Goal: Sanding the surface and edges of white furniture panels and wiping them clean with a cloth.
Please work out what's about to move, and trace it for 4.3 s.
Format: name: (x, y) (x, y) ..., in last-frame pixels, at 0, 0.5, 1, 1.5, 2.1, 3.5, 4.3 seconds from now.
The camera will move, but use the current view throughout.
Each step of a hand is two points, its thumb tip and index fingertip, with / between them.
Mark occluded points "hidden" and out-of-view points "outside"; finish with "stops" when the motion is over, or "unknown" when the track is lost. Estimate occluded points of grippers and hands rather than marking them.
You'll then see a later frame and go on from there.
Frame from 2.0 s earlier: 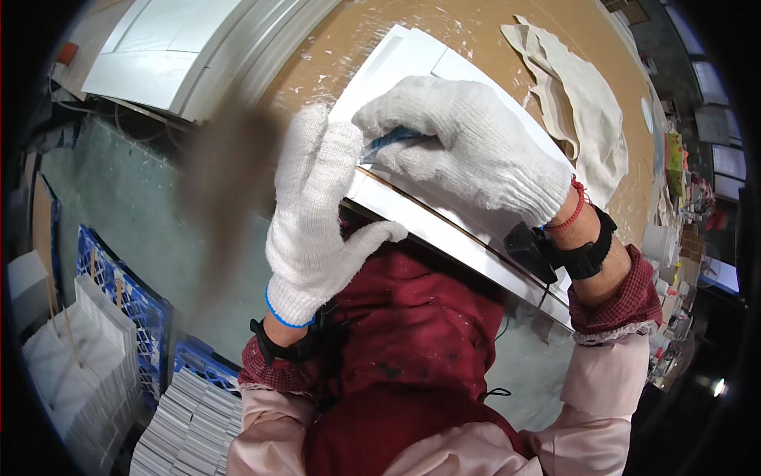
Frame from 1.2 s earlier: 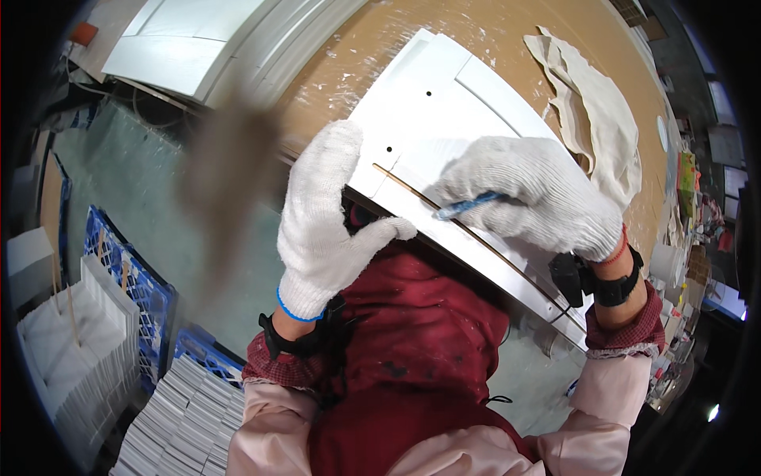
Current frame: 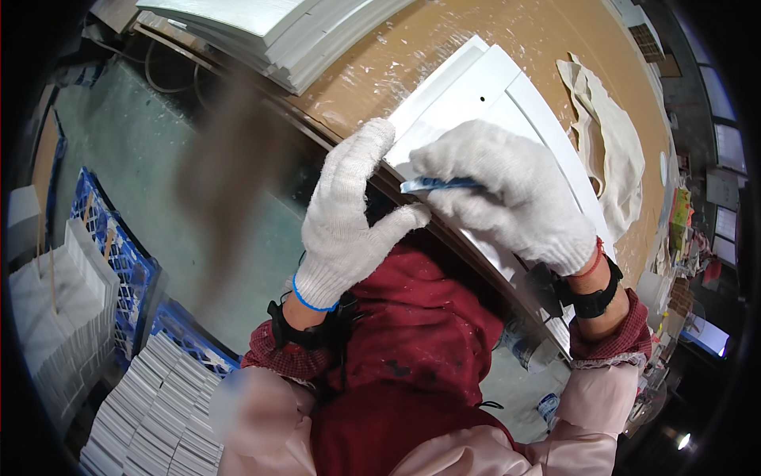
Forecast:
blue folded sandpaper: (435, 184) (503, 143) (469, 157) (473, 150) (409, 159) (414, 156) (451, 102)
left hand: (415, 214)/(380, 131) (408, 225)/(387, 224) (468, 239)/(434, 252) (470, 237)/(439, 254) (475, 232)/(449, 251) (468, 229)/(444, 250) (476, 225)/(433, 263)
right hand: (440, 191)/(418, 155) (497, 166)/(486, 125) (468, 169)/(450, 136) (473, 171)/(457, 133) (410, 170)/(384, 142) (425, 169)/(386, 142) (452, 129)/(428, 90)

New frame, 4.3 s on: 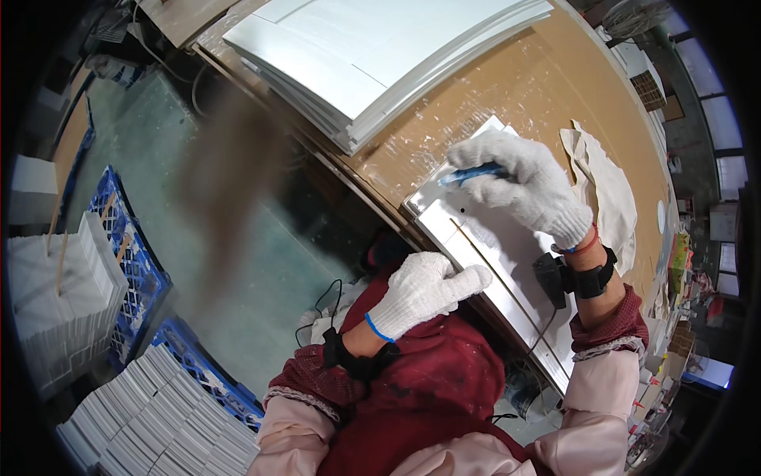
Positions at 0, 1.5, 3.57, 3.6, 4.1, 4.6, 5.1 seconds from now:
blue folded sandpaper: (470, 174) (462, 222) (501, 171) (496, 170) (481, 172) (486, 185) (433, 221)
left hand: (483, 273)/(446, 304) (478, 271)/(453, 299) (431, 236)/(399, 213) (433, 231)/(395, 202) (430, 208)/(409, 201) (371, 198)/(371, 202) (459, 283)/(428, 301)
right hand: (469, 196)/(453, 163) (480, 232)/(461, 207) (489, 183)/(476, 156) (490, 180)/(478, 154) (480, 177)/(467, 159) (484, 192)/(471, 171) (434, 234)/(418, 204)

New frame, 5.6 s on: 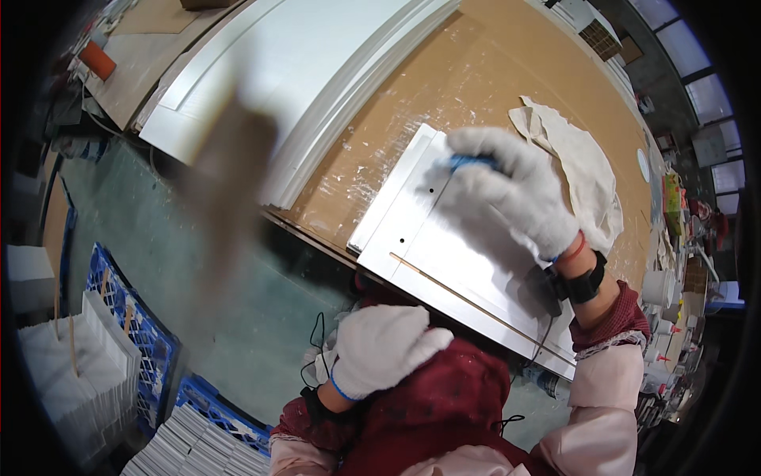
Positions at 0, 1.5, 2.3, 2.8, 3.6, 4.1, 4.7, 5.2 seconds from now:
blue folded sandpaper: (471, 162) (456, 118) (467, 121) (471, 124) (449, 120) (466, 127) (460, 133) (467, 129)
left hand: (442, 335)/(410, 334) (451, 333)/(455, 301) (453, 332)/(454, 298) (449, 331)/(452, 300) (446, 337)/(452, 310) (447, 340)/(446, 314) (447, 338)/(454, 309) (446, 340)/(447, 315)
right hand: (457, 173)/(444, 144) (448, 124)/(447, 105) (458, 127)/(455, 114) (458, 133)/(456, 116) (443, 119)/(442, 115) (462, 132)/(453, 116) (460, 142)/(450, 125) (464, 140)/(454, 121)

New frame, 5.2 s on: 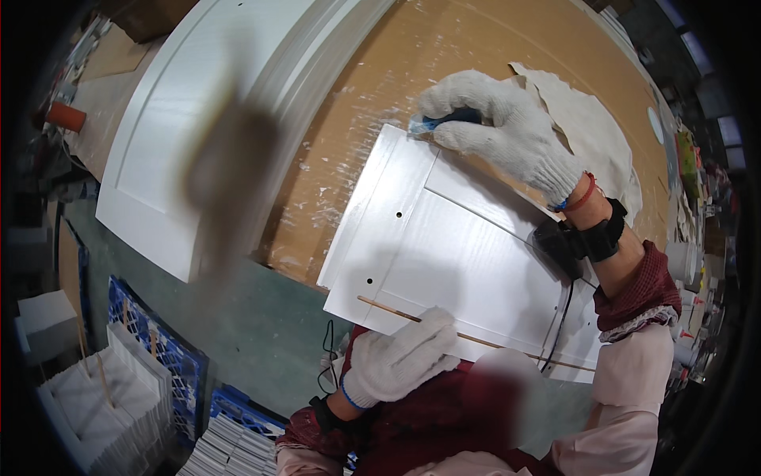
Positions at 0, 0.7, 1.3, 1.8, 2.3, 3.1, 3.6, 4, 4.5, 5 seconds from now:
blue folded sandpaper: (438, 121) (441, 130) (568, 207) (594, 359) (564, 413) (599, 395) (593, 389) (630, 359) (632, 324) (634, 328)
left hand: (445, 357)/(441, 335) (443, 353)/(444, 330) (445, 368)/(445, 339) (453, 403)/(450, 388) (497, 397)/(509, 377) (496, 363)/(530, 325) (500, 369)/(532, 333) (489, 370)/(529, 333) (491, 372)/(530, 335) (494, 374)/(537, 336)
right hand: (435, 136)/(421, 114) (442, 139)/(424, 125) (564, 225)/(557, 197) (584, 378)/(592, 352) (564, 416)/(563, 401) (592, 395)/(605, 388) (588, 392)/(600, 384) (626, 359)/(634, 349) (628, 326)/(638, 314) (629, 327)/(637, 315)

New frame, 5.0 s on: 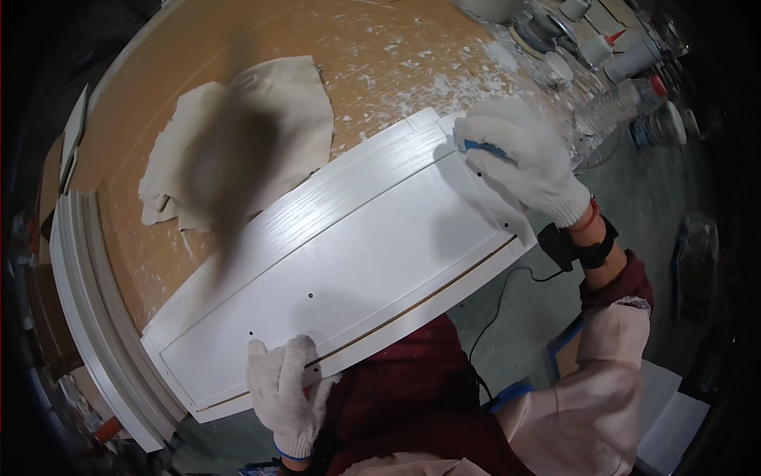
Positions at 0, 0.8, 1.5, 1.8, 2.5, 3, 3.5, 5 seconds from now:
blue folded sandpaper: (480, 146) (310, 367) (244, 441) (252, 441) (257, 430) (247, 428) (248, 423) (240, 423)
cream wiping cloth: (240, 143) (240, 143) (213, 155) (226, 158) (310, 218) (228, 249) (369, 214) (454, 164)
left hand: (333, 379)/(297, 342) (375, 398)/(366, 360) (269, 436)/(249, 422) (261, 409)/(240, 413) (269, 403)/(243, 402) (259, 403)/(242, 404) (258, 400)/(241, 399) (255, 401)/(239, 413)
right hand: (472, 154)/(459, 131) (338, 398)/(304, 398) (243, 152)/(210, 128) (230, 145)/(212, 123) (382, 221)/(357, 215) (290, 257)/(246, 210) (455, 304)/(436, 287) (514, 244)/(515, 217)

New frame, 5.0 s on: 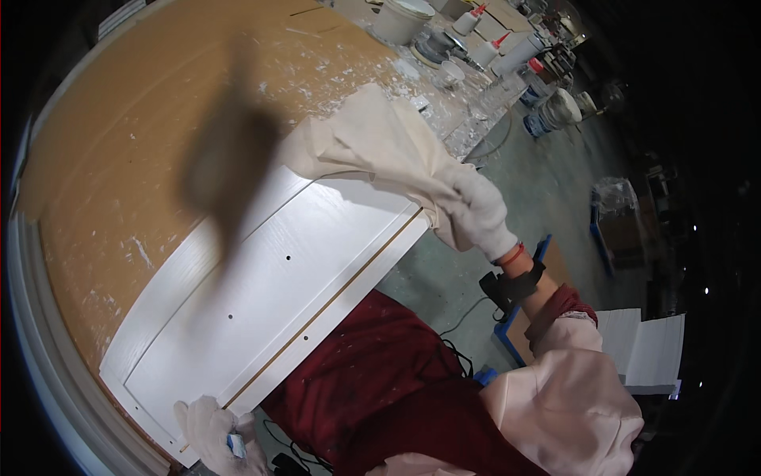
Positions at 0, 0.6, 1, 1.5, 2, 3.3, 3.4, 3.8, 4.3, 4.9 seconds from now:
blue folded sandpaper: (237, 445) (233, 448) (232, 447) (233, 446) (231, 451) (244, 430) (255, 406) (272, 408) (287, 441) (293, 425)
cream wiping cloth: (380, 149) (405, 179) (505, 164) (475, 193) (428, 170) (421, 280) (406, 303) (198, 206) (127, 363) (120, 377)
left hand: (245, 414)/(231, 432) (241, 415)/(229, 425) (241, 415)/(227, 424) (241, 416)/(229, 426) (230, 436)/(214, 420) (250, 404)/(229, 413) (252, 394)/(232, 404) (250, 396)/(240, 406) (263, 424)/(250, 426) (269, 406)/(253, 404)
right hand: (442, 198)/(437, 175) (442, 220)/(438, 197) (562, 166)/(568, 146) (487, 162)/(479, 144) (407, 144)/(395, 134) (453, 246)/(451, 239) (417, 254)/(418, 244) (187, 165)/(148, 170) (192, 400)/(183, 404) (198, 419)/(182, 421)

